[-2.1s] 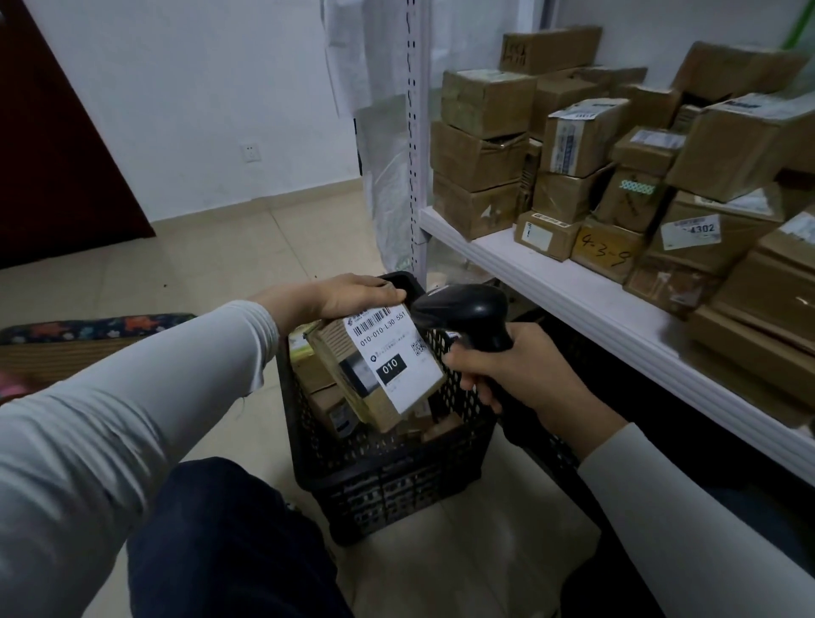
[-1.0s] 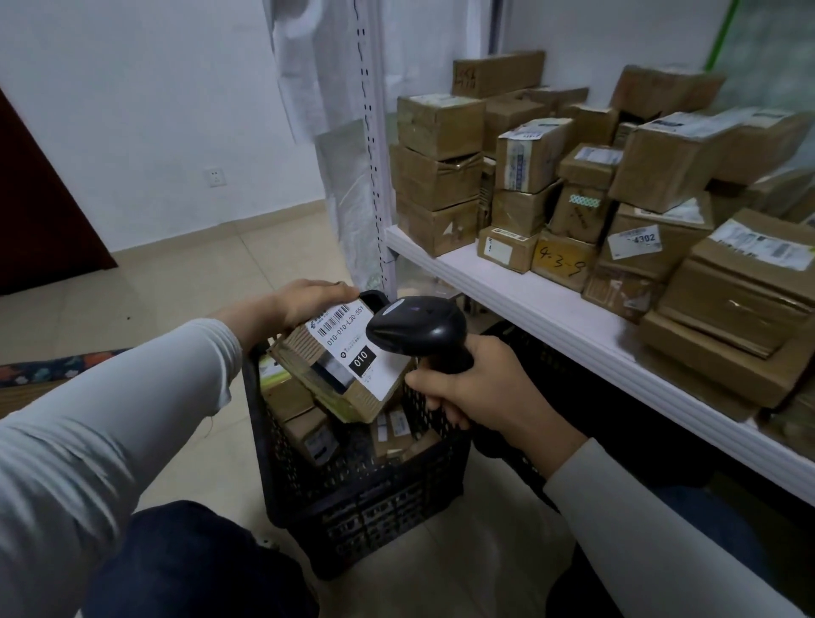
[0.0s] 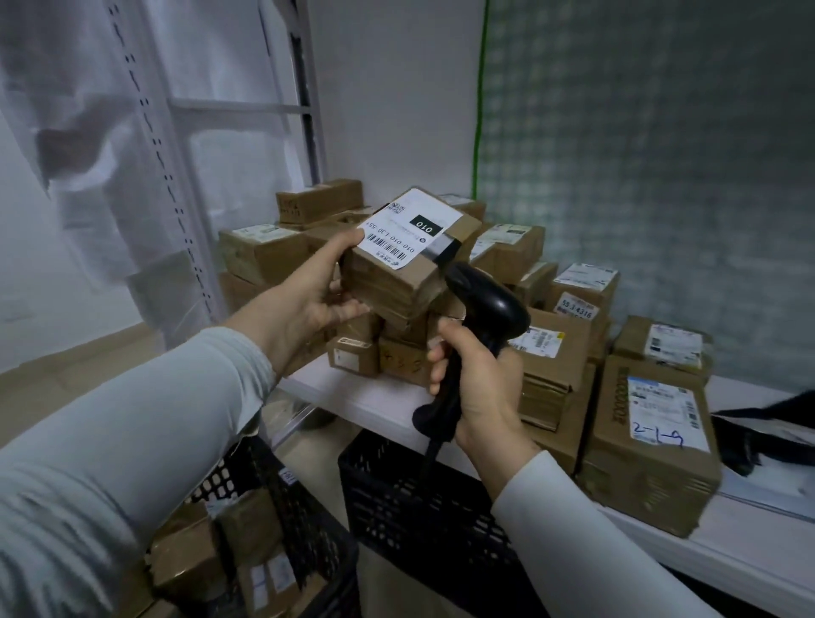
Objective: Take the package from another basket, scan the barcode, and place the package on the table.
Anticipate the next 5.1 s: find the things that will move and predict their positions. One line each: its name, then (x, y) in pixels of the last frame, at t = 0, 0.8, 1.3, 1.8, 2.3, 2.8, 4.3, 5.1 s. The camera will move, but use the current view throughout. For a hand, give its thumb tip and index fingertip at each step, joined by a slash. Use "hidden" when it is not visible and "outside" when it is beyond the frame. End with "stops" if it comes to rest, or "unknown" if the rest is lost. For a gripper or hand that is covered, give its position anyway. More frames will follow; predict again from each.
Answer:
black barcode scanner: (474, 338) (671, 332) (626, 330) (535, 337) (301, 463) (264, 490) (275, 515) (261, 480)
brown box with 010 label and black tape: (410, 255) (593, 247) (569, 250) (582, 252) stops
long brown box with 010 label: (187, 554) (187, 554) (187, 554) (187, 554) (187, 554) (183, 525) (160, 506) (132, 472)
left hand: (371, 238)/(368, 258) (594, 215)/(589, 236) (562, 231)/(553, 246) (461, 240)/(471, 267) (204, 457)/(207, 470) (214, 537)/(186, 556) (136, 536)/(88, 519) (110, 515)/(45, 487)
right hand: (437, 323)/(438, 330) (634, 305)/(625, 310) (598, 311)/(590, 317) (498, 328)/(497, 337) (275, 488)/(277, 489) (246, 509)/(247, 510) (256, 474)/(241, 515) (239, 439)/(216, 476)

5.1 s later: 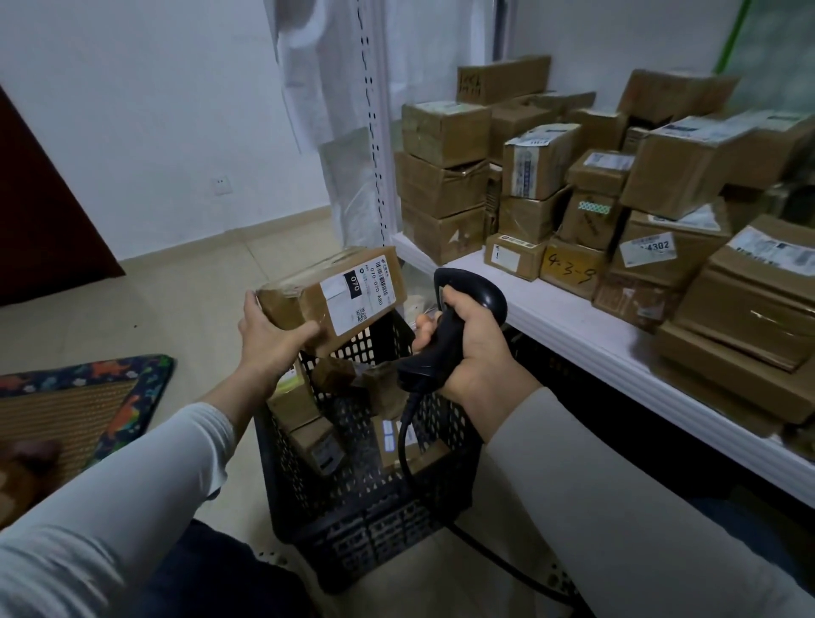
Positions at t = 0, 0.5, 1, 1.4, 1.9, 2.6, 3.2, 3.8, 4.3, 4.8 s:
black barcode scanner: (455, 325) (523, 311) (591, 230) (573, 147) (543, 123) (510, 143) (402, 336) (387, 371) stops
long brown box with 010 label: (337, 299) (438, 276) (489, 138) (530, 33) (533, 40) (523, 63) stops
yellow-taped box: (292, 399) (292, 399) (292, 399) (292, 399) (292, 399) (292, 399) (289, 387) (286, 375) (326, 366) (337, 382)
left hand: (319, 330)/(276, 298) (405, 275)/(393, 288) (459, 135)/(466, 161) outside/(539, 19) (528, 3)/(534, 35) (485, 39)/(482, 70) (337, 334)/(338, 339) (320, 380)/(268, 381) (331, 394)/(286, 354) (305, 406)/(305, 318)
right hand: (435, 286)/(422, 308) (502, 278)/(484, 291) (566, 193)/(559, 213) (557, 109)/(548, 132) (530, 97)/(533, 114) (486, 122)/(488, 139) (384, 353)/(389, 353) (368, 379)/(372, 383) (368, 375)/(373, 380) (382, 406)/(388, 391)

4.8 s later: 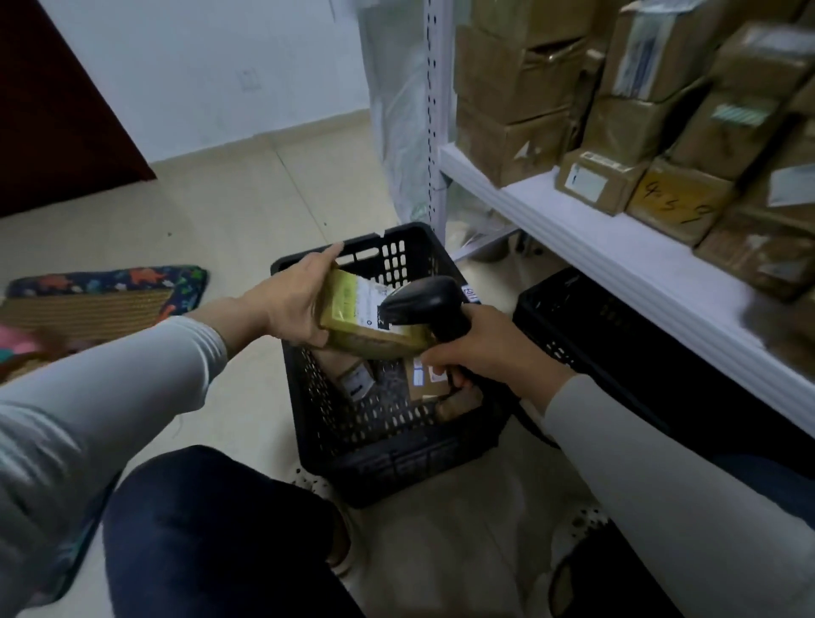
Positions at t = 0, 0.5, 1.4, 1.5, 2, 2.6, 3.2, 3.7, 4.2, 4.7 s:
black barcode scanner: (436, 316) (442, 324) (688, 159) (761, 93) (789, 0) (777, 4) (697, 70) (460, 254) (409, 311) (410, 321)
yellow-taped box: (369, 317) (366, 304) (484, 156) (509, 93) outside outside outside stops
tall brown box with end label: (346, 372) (346, 372) (346, 372) (346, 372) (346, 372) (346, 372) (346, 372) (346, 372) (346, 372) (341, 354)
left hand: (334, 346)/(336, 244) (332, 328)/(364, 210) (465, 172)/(424, 40) (484, 96)/outside outside outside outside (388, 241)/(372, 237) (347, 357)/(338, 331) (362, 361)/(375, 346)
right hand: (422, 359)/(431, 342) (445, 361)/(447, 335) (614, 165)/(617, 175) (676, 78)/(682, 95) outside outside (647, 79)/(644, 87) (433, 271)/(434, 272) (392, 322)/(392, 327) (395, 327)/(396, 332)

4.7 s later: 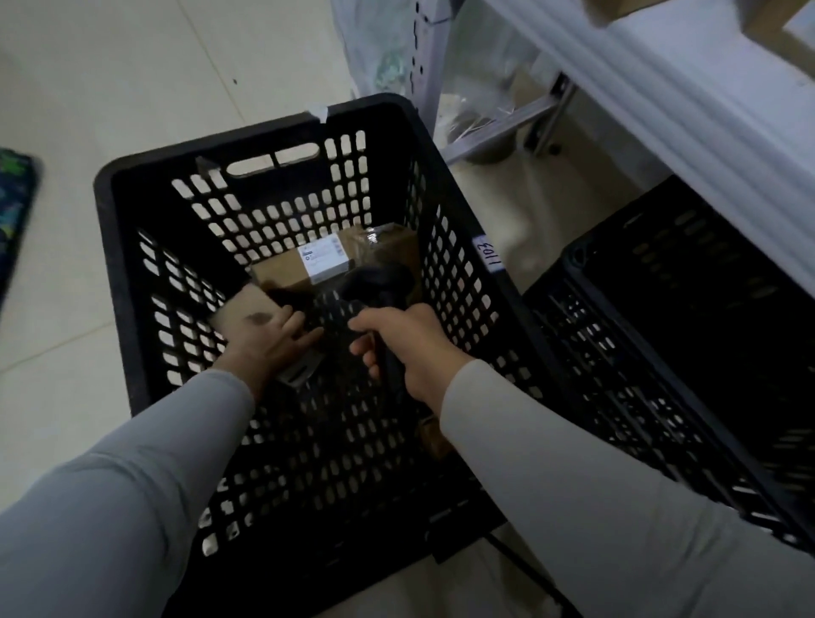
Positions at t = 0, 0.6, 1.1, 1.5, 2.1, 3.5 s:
black barcode scanner: (382, 312) (457, 405) hidden hidden hidden hidden
tall brown box with end label: (265, 331) (316, 325) (240, 407) (166, 434) (190, 415) hidden
left hand: (300, 346)/(321, 316) (264, 350)/(278, 243) (76, 466)/(130, 204) outside unknown
right hand: (352, 327)/(355, 336) (389, 481)/(414, 510) unknown

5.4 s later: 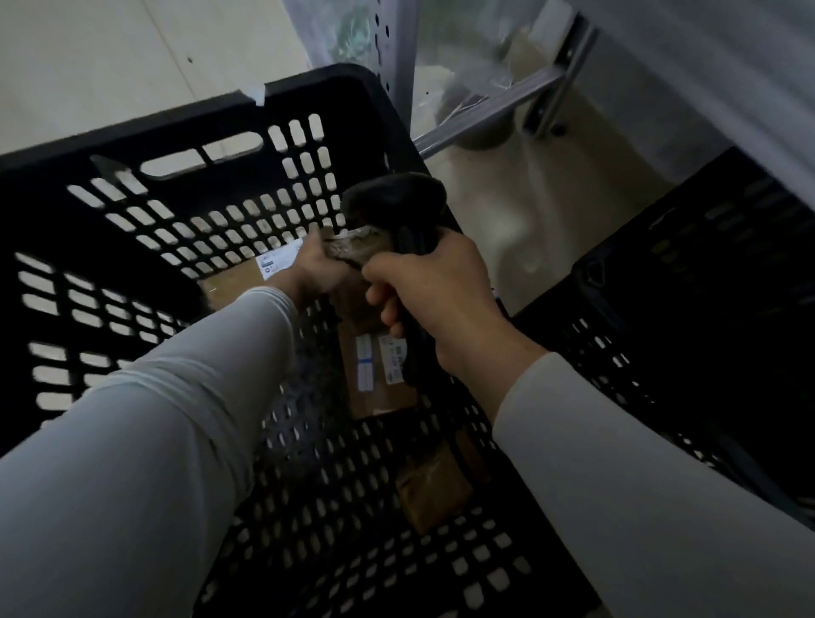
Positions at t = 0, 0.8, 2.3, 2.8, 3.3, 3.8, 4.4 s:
black barcode scanner: (407, 248) (755, 536) hidden hidden hidden hidden hidden
brown box with blue-and-white label: (357, 261) (310, 323) hidden hidden hidden hidden hidden
left hand: (363, 281)/(359, 250) (258, 515)/(233, 274) unknown
right hand: (368, 267)/(372, 265) (587, 536)/(568, 534) unknown

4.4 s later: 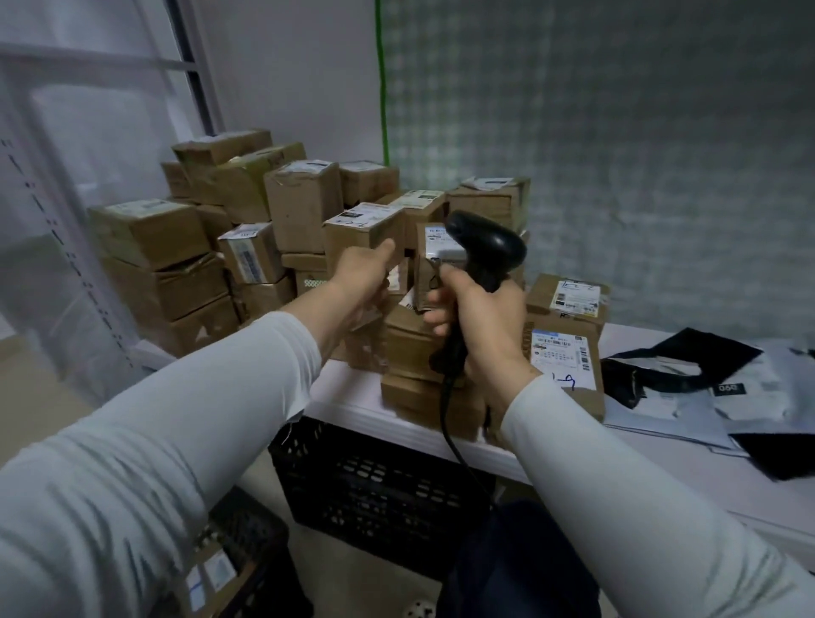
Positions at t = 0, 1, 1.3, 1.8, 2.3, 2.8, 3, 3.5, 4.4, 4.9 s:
black barcode scanner: (478, 278) (196, 469) (183, 477) (194, 482) (176, 493) (158, 436) (155, 438) (148, 436) (460, 154) (465, 167)
small brown box marked 2-1-3: hidden (226, 591) (241, 595) (158, 564) (49, 518) (4, 455) outside outside (377, 132) (417, 167)
left hand: (392, 240)/(394, 265) (225, 586)/(232, 586) (244, 594)/(247, 580) (144, 582)/(134, 585) (39, 572)/(35, 567) (25, 510)/(0, 504) (2, 508)/outside outside (389, 125)/(393, 141) (403, 162)/(406, 167)
right hand: (443, 267)/(443, 274) (176, 488)/(183, 490) (161, 498)/(173, 500) (166, 503)/(172, 512) (136, 508)/(135, 525) (119, 471)/(132, 473) (142, 474)/(150, 470) (135, 469)/(144, 456) (426, 140)/(433, 144) (441, 154)/(449, 156)

